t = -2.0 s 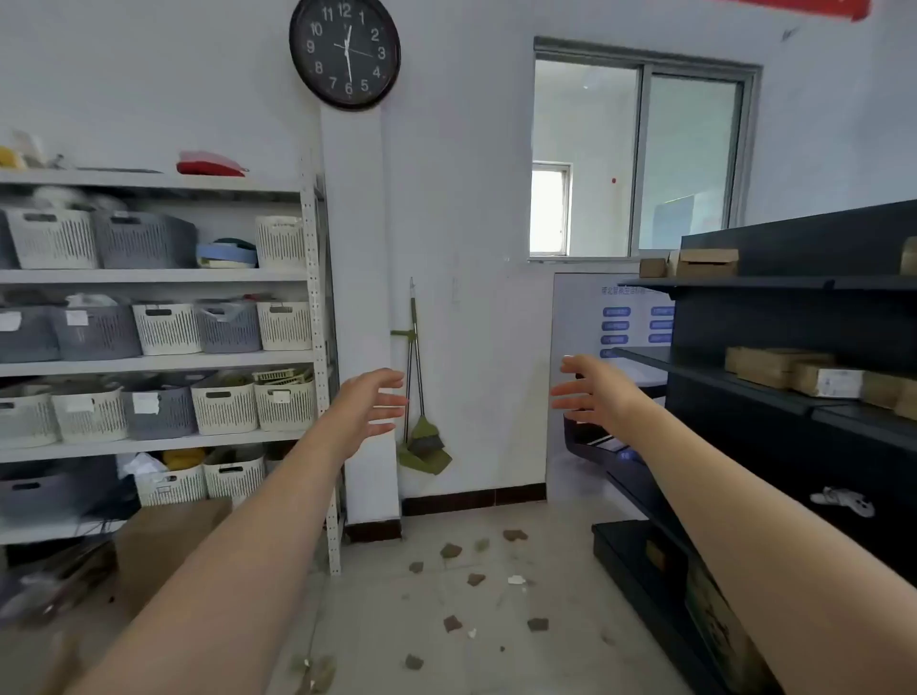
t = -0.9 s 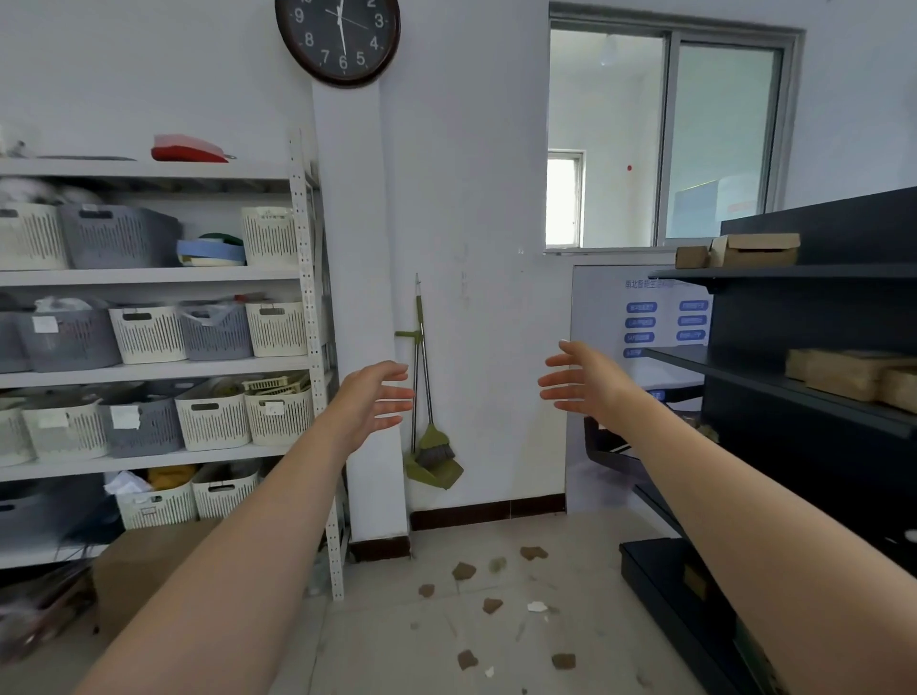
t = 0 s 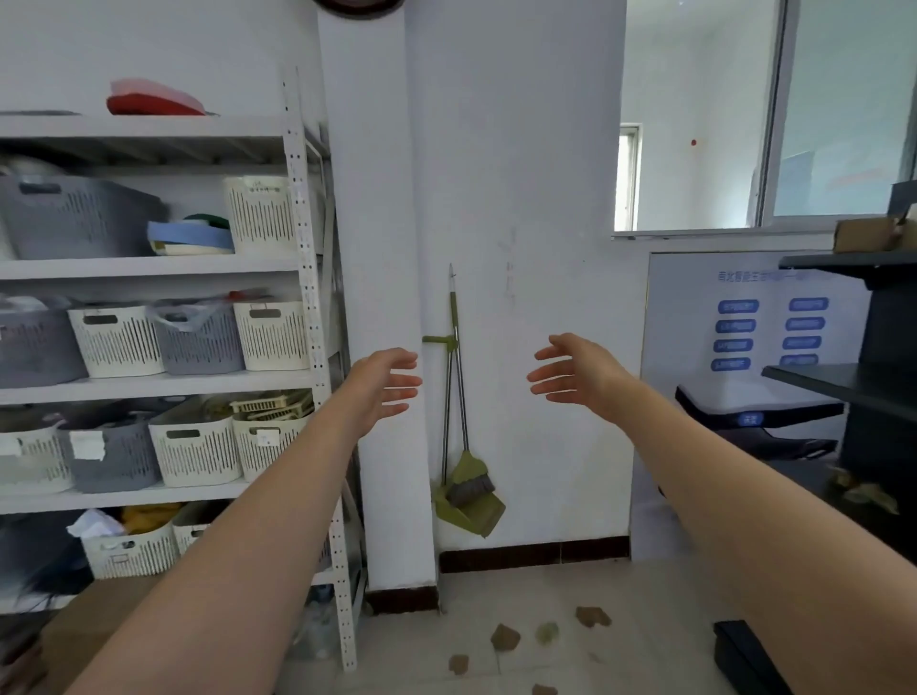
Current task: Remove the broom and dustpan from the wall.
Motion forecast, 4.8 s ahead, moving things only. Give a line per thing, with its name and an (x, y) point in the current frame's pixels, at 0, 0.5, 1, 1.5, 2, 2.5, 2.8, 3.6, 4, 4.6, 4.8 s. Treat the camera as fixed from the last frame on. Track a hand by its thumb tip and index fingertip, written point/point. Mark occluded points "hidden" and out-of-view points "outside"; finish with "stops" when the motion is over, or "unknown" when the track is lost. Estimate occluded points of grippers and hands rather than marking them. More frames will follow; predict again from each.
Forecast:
green broom: (463, 423) (463, 423) (463, 423) (463, 423) (463, 423) (463, 423) (455, 338) (458, 326) (460, 320) (499, 336) (526, 341)
green long-handled dustpan: (464, 510) (464, 510) (464, 510) (464, 510) (464, 510) (449, 354) (448, 360) (451, 352) (452, 346) (490, 363) (514, 366)
left hand: (412, 357)/(419, 367) (432, 332)/(435, 339) (416, 305)/(418, 309) (435, 313)/(437, 315) (447, 307)/(448, 309) (452, 329)/(447, 324) (445, 345)/(442, 336) (444, 339)/(446, 336) (446, 333)/(446, 332) (499, 346)/(495, 347) (525, 354)/(523, 353)
right hand: (554, 341)/(537, 362) (516, 322)/(508, 335) (475, 304)/(471, 312) (477, 308)/(475, 312) (478, 300)/(476, 303) (456, 288)/(458, 286) (452, 279)/(453, 279) (457, 267)/(456, 268) (454, 254)/(453, 256) (512, 273)/(512, 274) (541, 277)/(541, 280)

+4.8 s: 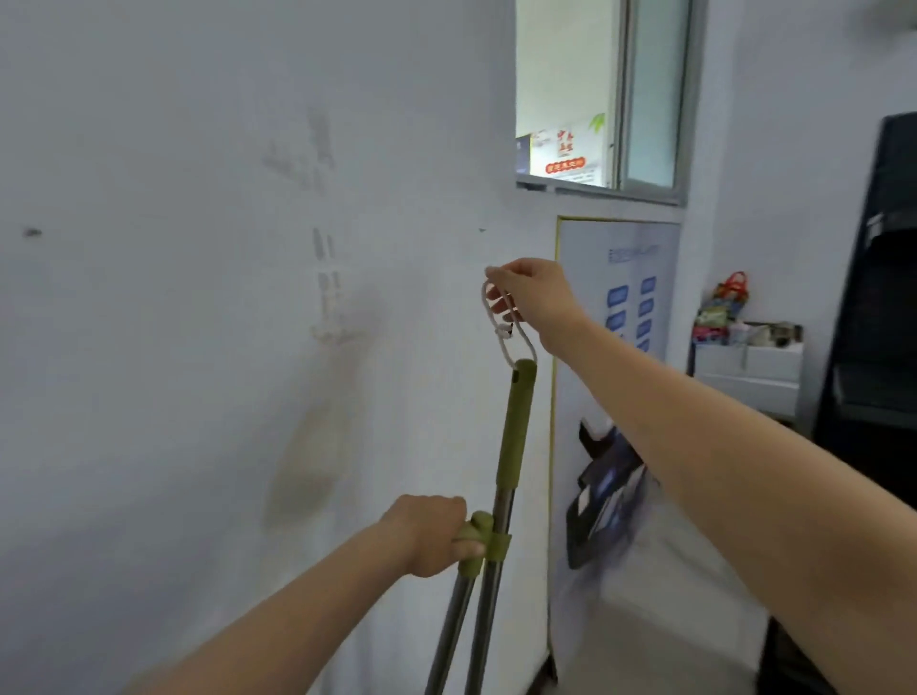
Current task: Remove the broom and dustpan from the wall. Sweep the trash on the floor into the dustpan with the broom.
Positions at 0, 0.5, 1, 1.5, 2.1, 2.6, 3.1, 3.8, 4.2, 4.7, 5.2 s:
green broom: (502, 516) (746, 524) outside outside outside hidden hidden hidden hidden outside hidden
green long-handled dustpan: (457, 602) (660, 611) outside outside hidden hidden hidden outside outside outside outside
left hand: (485, 545)/(453, 527) (738, 536)/(703, 516) outside outside outside unknown
right hand: (489, 276)/(493, 286) (766, 336)/(761, 348) outside outside unknown

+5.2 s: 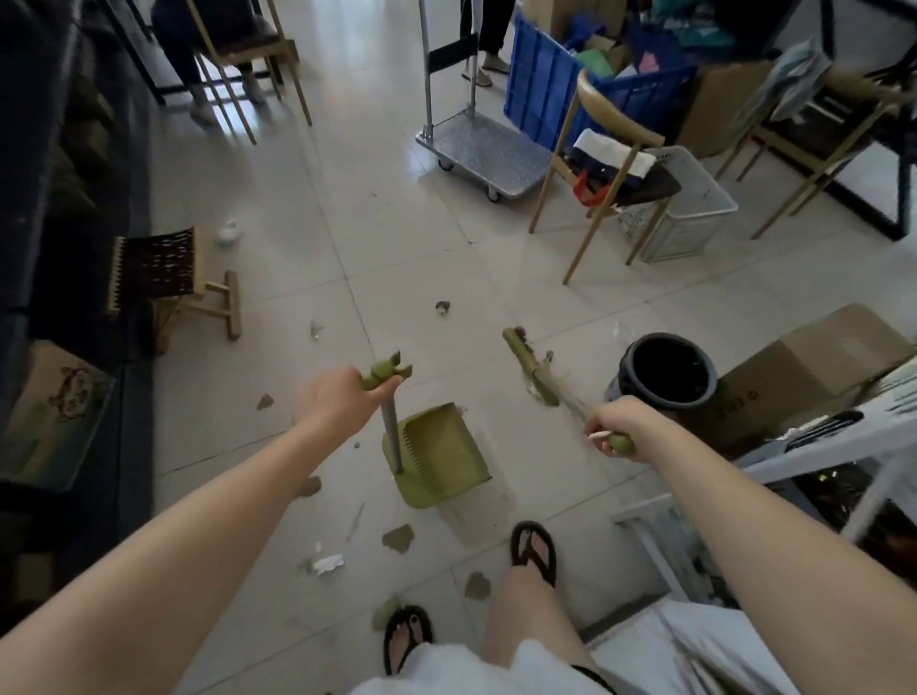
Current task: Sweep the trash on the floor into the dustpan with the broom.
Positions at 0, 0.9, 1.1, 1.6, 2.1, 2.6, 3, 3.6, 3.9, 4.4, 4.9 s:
green broom: (562, 393) (601, 339) (587, 359) (570, 395) (612, 424) (533, 461) (428, 484) (433, 397) (466, 371) (480, 438) (466, 459)
green long-handled dustpan: (431, 453) (505, 362) (494, 380) (426, 447) (401, 458) (381, 479) (344, 512) (292, 541) (350, 542) (448, 579) (404, 602)
crumpled clear yellowish tape: (536, 384) (549, 360) (528, 381) (476, 437) (476, 437) (476, 437) (379, 449) (356, 449) stops
small rectangular cardboard scrap: (452, 412) (452, 412) (452, 412) (452, 412) (452, 412) (452, 412) (452, 412) (452, 412) (452, 412) (434, 459) (412, 512)
left hand: (400, 374)/(356, 408) (482, 346)/(453, 361) (468, 358)/(437, 377) (403, 399)/(357, 420) (346, 408)/(306, 446) (327, 440)/(294, 488) (265, 467)/(239, 522) (215, 522)/(196, 595) (251, 566)/(256, 637) (326, 650)/outside (272, 648)/outside
right hand: (591, 437)/(591, 438) (640, 359)/(640, 355) (623, 379)/(623, 376) (629, 409)/(632, 410) (646, 436)/(645, 439) (558, 469)/(553, 469) (459, 483)/(454, 487) (453, 389)/(452, 391) (475, 364)/(477, 363) (484, 435)/(485, 434) (476, 424)/(476, 426)

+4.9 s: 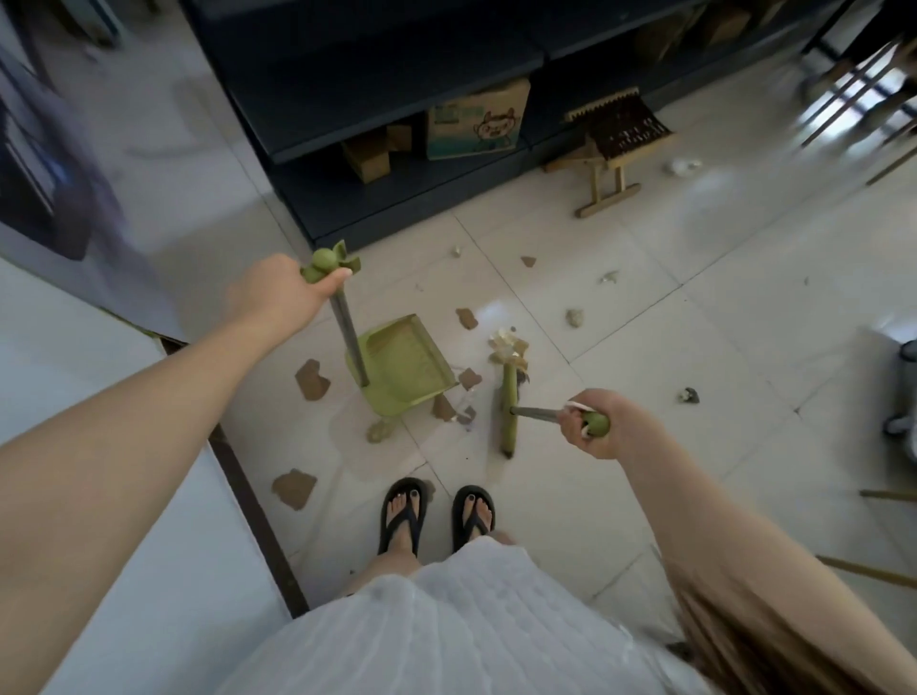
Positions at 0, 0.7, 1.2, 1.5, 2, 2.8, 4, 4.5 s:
green broom: (530, 413) (787, 374) (766, 368) (734, 371) (654, 334) (718, 191) (685, 256) (666, 166)
green long-handled dustpan: (397, 365) (555, 322) (607, 344) (621, 330) (578, 301) (613, 255) (657, 315) (653, 286)
crumpled clear yellowish tape: (507, 350) (507, 350) (507, 350) (507, 350) (507, 350) (507, 350) (606, 301) (600, 281)
left hand: (354, 263)/(303, 302) (515, 212)/(463, 255) (570, 261)/(527, 294) (583, 241)/(540, 274) (542, 215)/(497, 252) (566, 205)/(548, 242) (611, 296)/(603, 345) (613, 286)/(628, 332)
right hand: (569, 415)/(567, 415) (808, 381)/(814, 381) (781, 383)/(790, 382) (749, 385)/(757, 383) (699, 343)/(704, 343) (747, 203)/(747, 202) (714, 229)/(726, 224) (677, 155)/(690, 150)

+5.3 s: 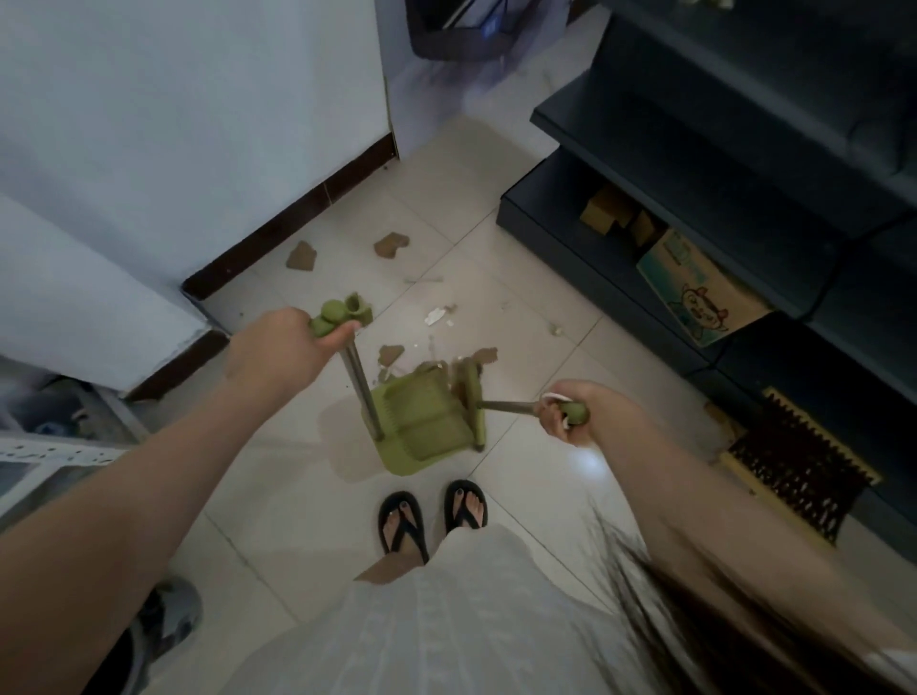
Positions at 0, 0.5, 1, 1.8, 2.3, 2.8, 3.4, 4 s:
green broom: (502, 407) (515, 357) (612, 286) (560, 315) (491, 326) (553, 249) (497, 288) (461, 221)
green long-handled dustpan: (417, 418) (344, 384) (414, 340) (484, 366) (393, 397) (390, 374) (446, 371) (414, 365)
white paper scrap: (436, 315) (436, 315) (436, 315) (436, 315) (436, 315) (436, 315) (429, 310) (424, 300)
medium cardboard scrap: (486, 355) (486, 355) (486, 355) (486, 355) (426, 366) (434, 344) stops
left hand: (362, 320)/(305, 356) (310, 303)/(255, 339) (368, 269)/(324, 313) (381, 308)/(353, 371) (311, 341)/(279, 407) (293, 341)/(277, 415) (357, 353)/(344, 421) (342, 347)/(337, 411)
right hand: (544, 412)/(542, 409) (569, 348)/(569, 352) (634, 273)/(639, 278) (584, 301)/(587, 295) (544, 302)/(549, 300) (570, 243)/(575, 244) (529, 293)/(531, 295) (489, 212)/(489, 212)

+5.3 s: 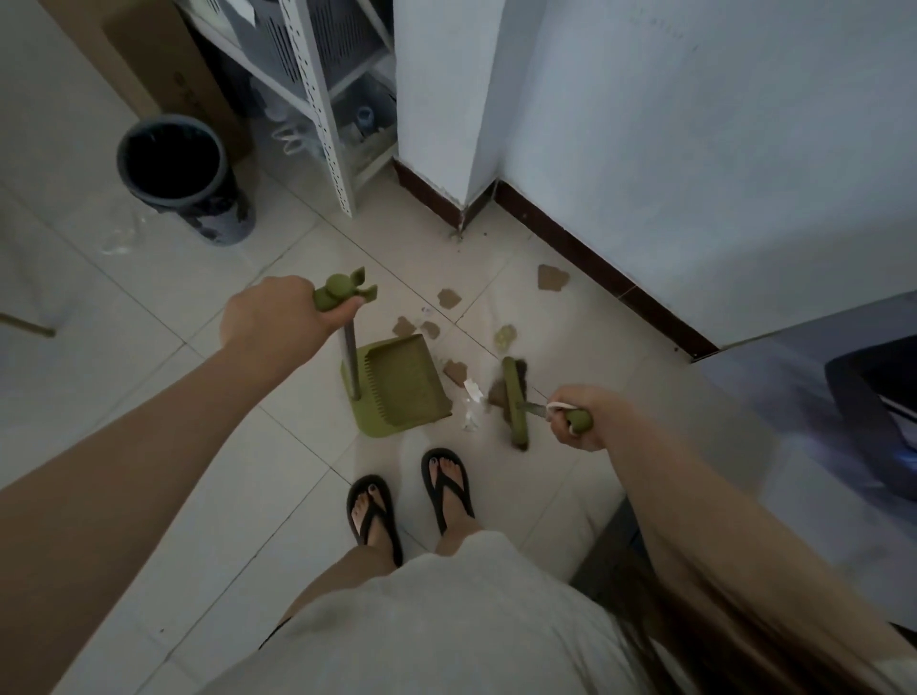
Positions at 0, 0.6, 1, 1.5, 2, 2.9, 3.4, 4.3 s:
green broom: (527, 407) (483, 392) (597, 280) (607, 234) (565, 266) (414, 367) (395, 325) (470, 368)
green long-handled dustpan: (393, 385) (324, 394) (415, 334) (483, 298) (452, 307) (218, 436) (248, 477) (270, 519)
large angular cardboard scrap: (552, 278) (552, 278) (552, 278) (554, 276) (522, 315) hidden hidden hidden
yellow-green crumpled scrap: (504, 338) (504, 338) (504, 338) (504, 338) (511, 329) (427, 440) stops
left hand: (364, 297)/(298, 329) (309, 295)/(242, 329) (362, 243)/(312, 294) (403, 249)/(367, 298) (346, 275)/(316, 339) (124, 381)/(73, 449) (135, 468)/(101, 538) (174, 495)/(131, 560)
right hand: (551, 418)/(554, 414) (545, 374)/(547, 380) (636, 269)/(640, 267) (634, 249)/(634, 248) (573, 279)/(576, 280) (461, 346)/(457, 352) (441, 346)/(439, 353) (530, 387)/(525, 392)

